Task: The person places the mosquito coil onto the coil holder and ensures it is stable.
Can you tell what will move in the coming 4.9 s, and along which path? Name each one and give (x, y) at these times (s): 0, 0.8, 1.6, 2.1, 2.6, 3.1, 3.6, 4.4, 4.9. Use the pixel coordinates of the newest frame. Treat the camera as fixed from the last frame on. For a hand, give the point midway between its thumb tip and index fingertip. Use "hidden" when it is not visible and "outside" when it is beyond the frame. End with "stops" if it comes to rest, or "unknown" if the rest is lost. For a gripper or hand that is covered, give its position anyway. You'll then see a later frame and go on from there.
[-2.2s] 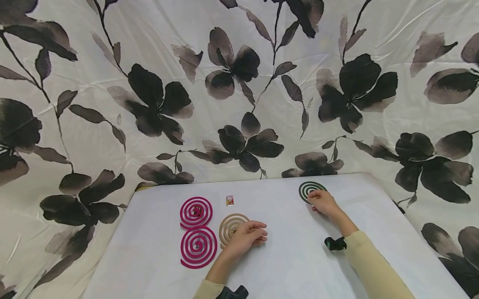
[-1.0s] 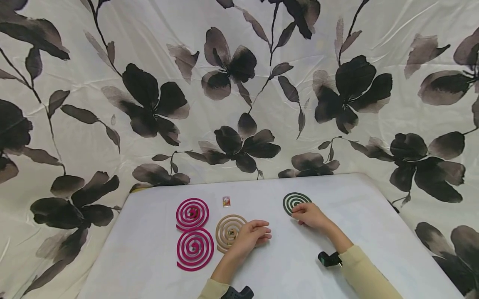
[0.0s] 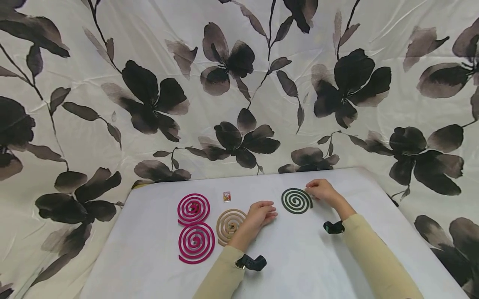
dark green mosquito coil: (296, 201) (296, 201) (296, 202) (294, 200) (293, 200) (289, 205) (285, 209) (280, 219) (277, 222)
right hand: (298, 188) (299, 191) (296, 194) (295, 194) (293, 194) (289, 199) (287, 200) (279, 208) (278, 213)

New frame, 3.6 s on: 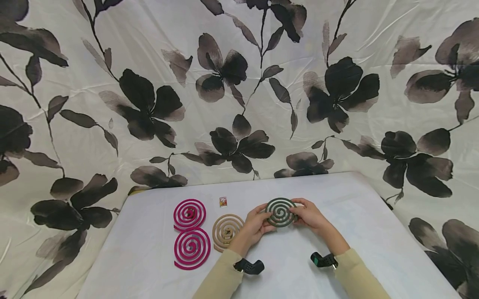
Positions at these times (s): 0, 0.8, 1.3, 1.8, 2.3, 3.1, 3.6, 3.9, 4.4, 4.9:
dark green mosquito coil: (281, 213) (276, 223) (272, 226) (266, 231) (261, 231) (249, 232) (243, 228) (239, 225) (234, 218) (230, 208)
left hand: (264, 207) (263, 211) (258, 212) (253, 214) (248, 217) (235, 220) (231, 220) (227, 216) (221, 210) (217, 201)
right hand: (282, 204) (274, 212) (273, 217) (264, 226) (260, 220) (249, 222) (241, 222) (238, 219) (232, 212) (227, 204)

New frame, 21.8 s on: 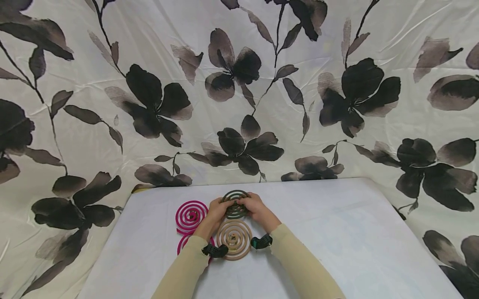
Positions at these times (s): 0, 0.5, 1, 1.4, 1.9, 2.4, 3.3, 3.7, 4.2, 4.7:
right hand: (231, 198) (231, 199) (232, 199) (232, 198) (232, 199) (232, 198) (232, 198) (232, 198) (233, 199) (242, 196)

